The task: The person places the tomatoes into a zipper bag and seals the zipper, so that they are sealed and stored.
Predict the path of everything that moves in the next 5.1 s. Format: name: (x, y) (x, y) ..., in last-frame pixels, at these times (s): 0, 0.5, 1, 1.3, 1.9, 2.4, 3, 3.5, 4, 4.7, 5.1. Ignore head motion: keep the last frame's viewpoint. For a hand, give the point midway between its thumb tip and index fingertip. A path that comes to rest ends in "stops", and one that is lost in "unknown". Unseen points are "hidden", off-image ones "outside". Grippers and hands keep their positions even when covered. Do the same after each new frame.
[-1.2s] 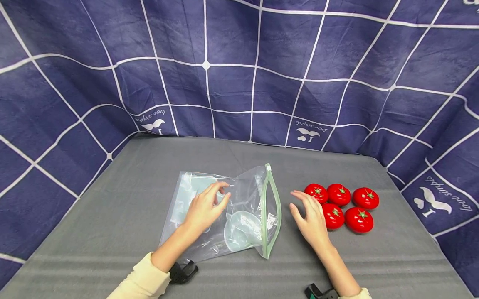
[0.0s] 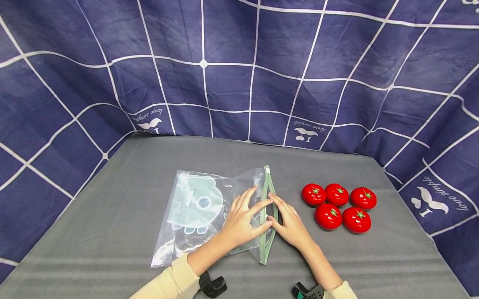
left hand: (270, 214) (258, 214) (248, 206) (247, 204) (241, 202) (237, 201) (237, 201) (243, 203) stops

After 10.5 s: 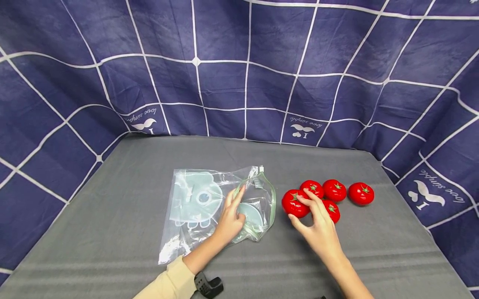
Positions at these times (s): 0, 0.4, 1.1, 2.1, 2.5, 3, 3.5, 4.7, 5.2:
red tomato: (296, 203) (273, 197) (264, 192) (253, 186) (244, 185) (250, 187) stops
right hand: (293, 209) (269, 202) (262, 195) (254, 192) (249, 195) (257, 192) (285, 190) (353, 189) (363, 194)

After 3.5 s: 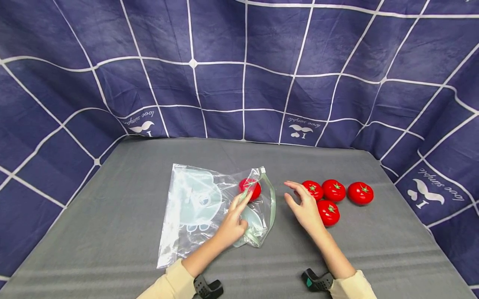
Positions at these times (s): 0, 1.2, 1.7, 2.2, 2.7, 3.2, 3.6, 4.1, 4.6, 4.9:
red tomato: (360, 194) (360, 194) (359, 194) (358, 193) (357, 194) (359, 193) (352, 186) (329, 182) (300, 188) (278, 195)
right hand: (284, 191) (352, 189) (363, 194) (361, 194) (360, 195) (362, 191) (354, 184) (328, 183) (297, 191) (276, 198)

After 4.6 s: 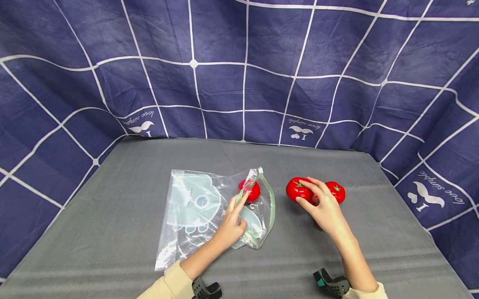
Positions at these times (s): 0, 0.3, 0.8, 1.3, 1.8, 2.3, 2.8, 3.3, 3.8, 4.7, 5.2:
red tomato: (301, 190) (278, 197) (267, 200) (268, 197) (267, 193) (260, 192) (251, 190) (243, 192) (247, 194) stops
left hand: (243, 208) (242, 208) (242, 207) (243, 207) (244, 208) (245, 207) (245, 207) (248, 209) (252, 203) (248, 189) (244, 191)
right hand: (297, 193) (276, 199) (265, 204) (265, 203) (263, 198) (255, 198) (247, 197) (244, 200) (248, 199) (252, 199) (252, 200)

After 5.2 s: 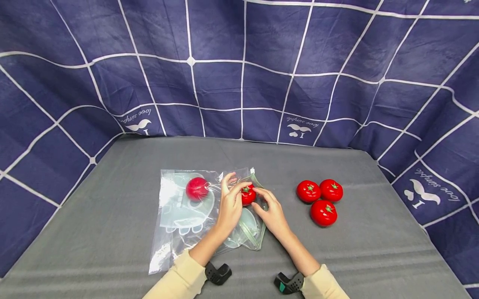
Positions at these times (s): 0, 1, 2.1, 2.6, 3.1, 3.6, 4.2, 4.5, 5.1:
red tomato: (323, 213) (323, 213) (324, 213) (324, 212) (324, 212) (323, 211) (303, 209) (284, 206) (262, 205)
left hand: (242, 190) (243, 186) (243, 188) (252, 201) (248, 206) (246, 205) (244, 200) stops
right hand: (250, 199) (260, 195) (332, 212) (327, 214) (327, 214) (327, 214) (304, 214) (283, 211) (260, 210)

